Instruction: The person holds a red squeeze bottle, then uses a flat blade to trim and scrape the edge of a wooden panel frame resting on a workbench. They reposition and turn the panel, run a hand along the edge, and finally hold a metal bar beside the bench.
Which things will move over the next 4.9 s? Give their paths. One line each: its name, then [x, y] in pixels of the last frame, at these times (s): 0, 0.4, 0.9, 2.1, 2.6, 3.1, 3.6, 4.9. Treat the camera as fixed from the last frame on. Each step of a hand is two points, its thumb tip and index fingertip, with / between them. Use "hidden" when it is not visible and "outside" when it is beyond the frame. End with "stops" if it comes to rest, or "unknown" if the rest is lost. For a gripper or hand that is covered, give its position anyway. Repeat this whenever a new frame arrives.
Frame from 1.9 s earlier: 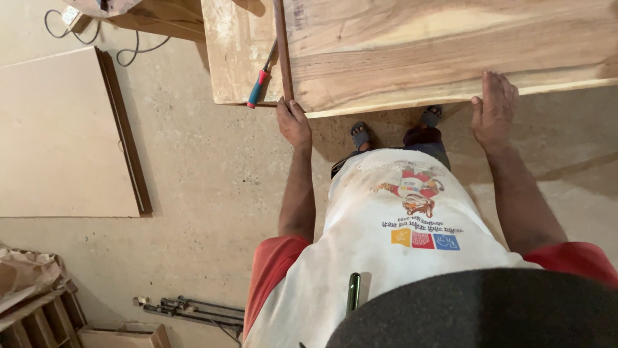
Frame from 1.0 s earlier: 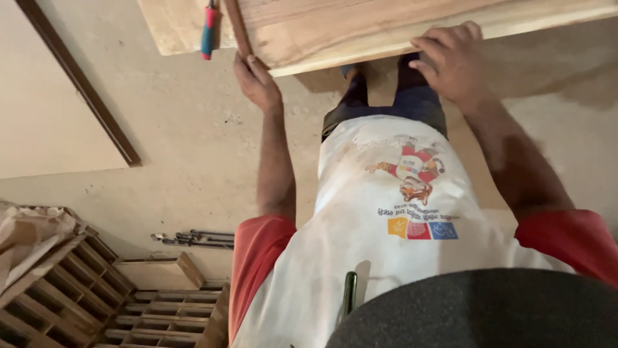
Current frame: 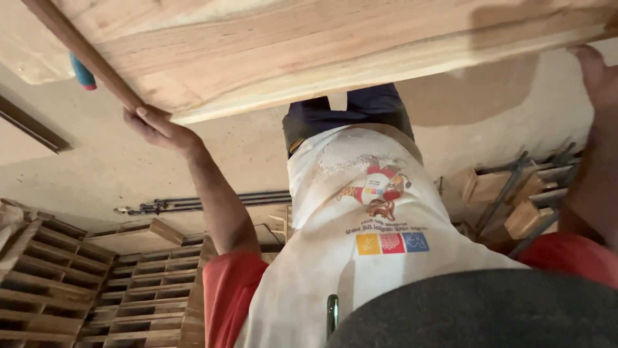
left hand: [138, 110]/[130, 100] [138, 107]/[129, 99] [132, 109]/[127, 100] [138, 102]/[138, 97] [144, 97]/[132, 91] [149, 95]/[145, 90] [151, 98]/[142, 90] [155, 103]/[146, 95]
right hand: [548, 62]/[572, 38] [493, 69]/[527, 40] [594, 71]/[615, 49] [393, 77]/[412, 56] [398, 56]/[418, 46] [404, 52]/[424, 43] [409, 48]/[420, 42] [419, 29]/[430, 32]

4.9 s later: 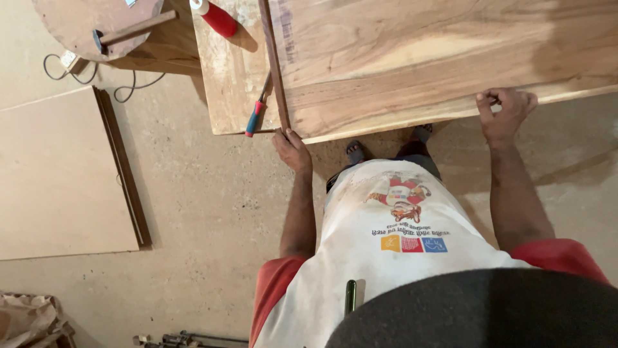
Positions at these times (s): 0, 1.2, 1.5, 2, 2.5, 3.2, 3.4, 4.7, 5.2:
left hand: [289, 130]/[282, 127] [290, 128]/[285, 125] [291, 127]/[285, 125] [292, 127]/[287, 125] [292, 127]/[289, 126] [294, 127]/[287, 125] [286, 130]/[285, 125] [294, 131]/[293, 124] [307, 182]/[305, 185]
right hand: [478, 96]/[486, 99] [482, 98]/[486, 99] [484, 98]/[487, 101] [484, 101]/[488, 102] [482, 97]/[487, 100] [487, 99]/[491, 100] [491, 96]/[492, 96] [311, 132]/[292, 111] [297, 120]/[280, 108]

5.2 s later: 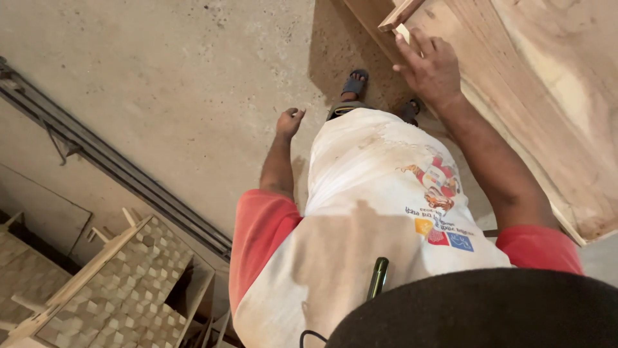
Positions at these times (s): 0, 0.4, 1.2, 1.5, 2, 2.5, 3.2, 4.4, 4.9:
left hand: [305, 110]/[297, 109] [325, 74]/[320, 76] [320, 83]/[313, 84] [323, 79]/[318, 80] [385, 40]/[362, 14] [386, 59]/[365, 28] [457, 84]/[459, 71] [468, 92]/[466, 82] [491, 89]/[491, 73]
right hand: [396, 69]/[402, 40] [393, 10]/[407, 16] [396, 20]/[398, 9] [407, 59]/[411, 42] [430, 94]/[440, 87] [431, 101]/[442, 94] [476, 124]/[497, 113] unknown

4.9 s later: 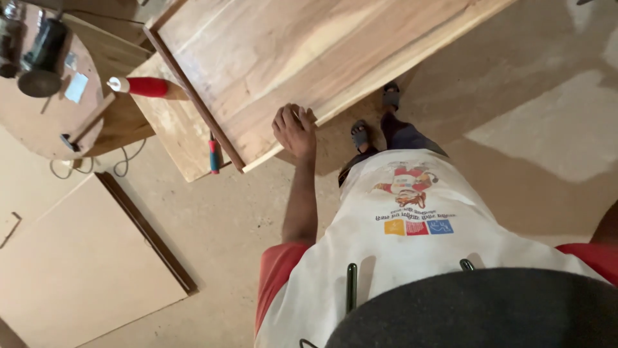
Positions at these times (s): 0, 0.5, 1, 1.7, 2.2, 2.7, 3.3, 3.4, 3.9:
long grey metal pipe clamp: hidden [571, 87] [522, 108] [545, 98] [531, 100] [531, 97] [538, 94] [540, 95] [543, 103]

